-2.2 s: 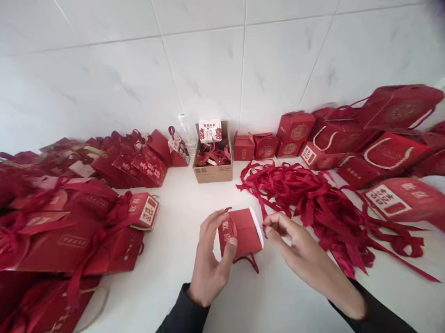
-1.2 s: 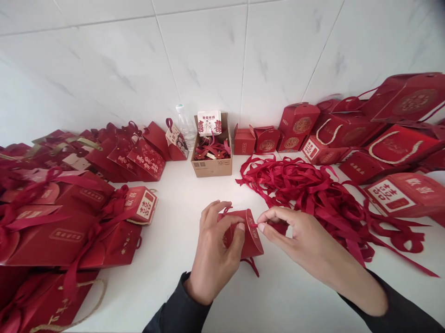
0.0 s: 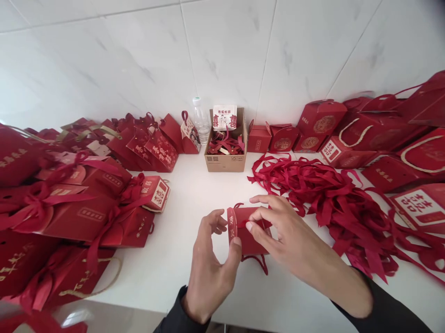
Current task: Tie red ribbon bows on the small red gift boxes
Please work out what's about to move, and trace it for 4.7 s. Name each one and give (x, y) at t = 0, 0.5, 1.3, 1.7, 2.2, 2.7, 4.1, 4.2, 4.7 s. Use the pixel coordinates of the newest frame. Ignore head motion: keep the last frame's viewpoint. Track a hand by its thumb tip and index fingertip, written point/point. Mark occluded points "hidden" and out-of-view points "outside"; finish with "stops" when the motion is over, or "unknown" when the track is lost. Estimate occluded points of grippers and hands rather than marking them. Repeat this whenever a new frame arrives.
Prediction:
red satin ribbon: (266, 223) (256, 224) (256, 223) (251, 223) (260, 225) (259, 224) (219, 223) (220, 227) (244, 224)
left hand: (232, 236)/(227, 215) (229, 235)/(228, 216) (231, 233)/(233, 216) (229, 228)/(233, 223) (208, 219)/(212, 228) (228, 232)/(226, 220) (171, 221)/(173, 233) (165, 224)/(164, 238) (223, 241)/(223, 229)
right hand: (252, 220)/(252, 230) (242, 221)/(246, 234) (243, 223)/(243, 235) (239, 220)/(240, 233) (255, 228)/(250, 208) (246, 219)/(244, 227) (266, 231)/(271, 212) (268, 234)/(273, 214) (279, 235)/(274, 228)

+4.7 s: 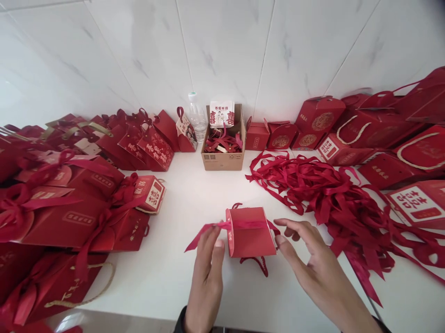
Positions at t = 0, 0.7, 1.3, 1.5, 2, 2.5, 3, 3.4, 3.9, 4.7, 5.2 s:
small red gift box: (250, 233) (250, 233) (250, 233) (250, 233) (256, 241) (271, 254) (258, 246) (258, 246) (258, 246) (253, 242) (257, 243)
red satin ribbon: (243, 225) (254, 222) (254, 222) (253, 222) (253, 229) (253, 201) (243, 209) (258, 237) (252, 220) (252, 233) (253, 232)
left hand: (222, 243)/(221, 230) (230, 207)/(222, 201) (207, 204)/(201, 213) (213, 208)/(202, 215) (241, 209)/(243, 229) (272, 220)/(273, 213) (259, 205)/(249, 238) (256, 215)/(259, 222) (246, 216)/(252, 213) (220, 241)/(227, 227) (251, 248)/(260, 226)
right hand: (280, 236)/(274, 228) (288, 212)/(281, 205) (293, 201)/(294, 195) (300, 200)/(302, 191) (267, 215)/(265, 210) (257, 208)/(243, 189) (256, 213)/(239, 179) (272, 205)/(259, 202) (255, 217)/(253, 227) (295, 222)/(291, 221) (267, 221)/(270, 228)

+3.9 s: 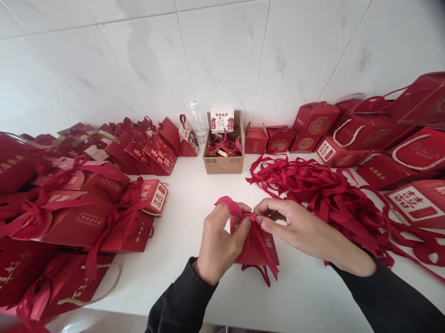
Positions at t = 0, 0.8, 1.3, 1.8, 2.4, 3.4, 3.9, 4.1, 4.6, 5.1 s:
red satin ribbon: (252, 220) (252, 233) (253, 232) (253, 234) (253, 237) (250, 237) (252, 239) (251, 234) (254, 236) (252, 239)
left hand: (247, 216)/(251, 213) (222, 241)/(228, 227) (251, 247)/(260, 226) (252, 244)/(259, 222) (222, 227)/(227, 216) (218, 199)/(222, 212) (224, 243)/(230, 241) (237, 246)/(242, 234) (241, 236)/(247, 243) (222, 238)/(221, 221)
right hand: (255, 217)/(253, 227) (293, 221)/(290, 222) (267, 222)/(270, 228) (276, 227)/(280, 236) (287, 226)/(290, 228) (283, 220)/(279, 209) unknown

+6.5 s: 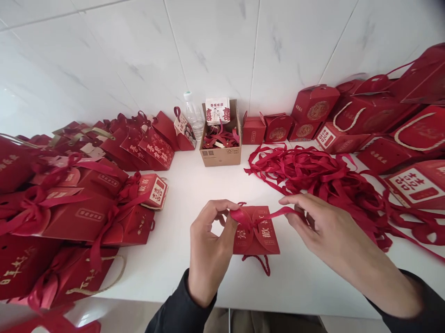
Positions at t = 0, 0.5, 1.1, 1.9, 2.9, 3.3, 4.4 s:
red satin ribbon: (253, 223) (252, 223) (252, 225) (255, 218) (253, 213) stops
left hand: (235, 215)/(239, 212) (234, 216)/(240, 211) (229, 210)/(228, 210) (250, 214)/(252, 213) (254, 205)/(250, 215) (256, 207)/(253, 218) (260, 210)/(263, 219)

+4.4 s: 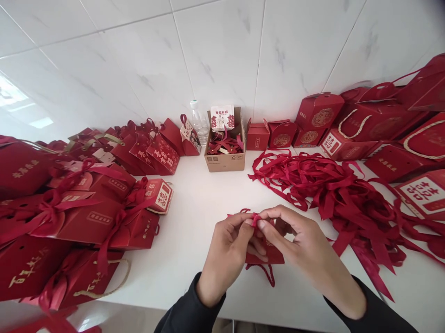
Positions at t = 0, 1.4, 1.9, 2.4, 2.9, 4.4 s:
red satin ribbon: (255, 221) (257, 224) (260, 226) (255, 222) (256, 229) (257, 233)
left hand: (264, 216)/(266, 225) (259, 209)/(267, 220) (268, 223)/(258, 215) (247, 226)/(258, 212) (250, 229)/(254, 219) (248, 261)/(264, 252)
right hand: (258, 218)/(255, 223) (271, 230)/(267, 232) (266, 230)/(260, 223) (261, 224)/(256, 223) (261, 222)/(257, 232) (261, 211)/(262, 218)

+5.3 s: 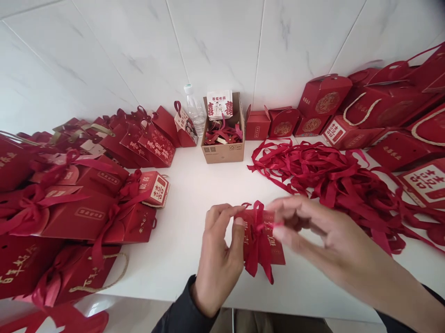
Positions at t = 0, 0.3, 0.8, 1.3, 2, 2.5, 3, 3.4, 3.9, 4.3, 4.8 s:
small red gift box: (259, 238) (260, 236) (256, 236) (264, 237) (265, 242) (264, 246) (267, 246) (272, 244) (271, 245) (269, 244) (267, 245)
red satin ribbon: (259, 232) (260, 231) (259, 231) (261, 233) (265, 238) (265, 243) (268, 241) (275, 242) (270, 242) (268, 245) (265, 245)
left hand: (235, 217)/(247, 212) (252, 214)/(256, 212) (242, 209)/(242, 217) (244, 220)/(243, 226) (252, 247)/(247, 222) (249, 261)/(251, 238) (257, 246)/(263, 243) (262, 244)/(272, 243) (262, 247)/(265, 238) (258, 251)/(255, 251) (239, 237)/(239, 245)
right hand: (276, 230)/(268, 218) (272, 264)/(276, 273) (286, 256)/(277, 258) (288, 240)/(289, 235) (295, 233)/(288, 224) (290, 244)/(289, 234) (297, 251)/(288, 248) (298, 252)/(291, 246) (297, 242)/(306, 263) (295, 247)/(296, 250) (289, 245)/(286, 243)

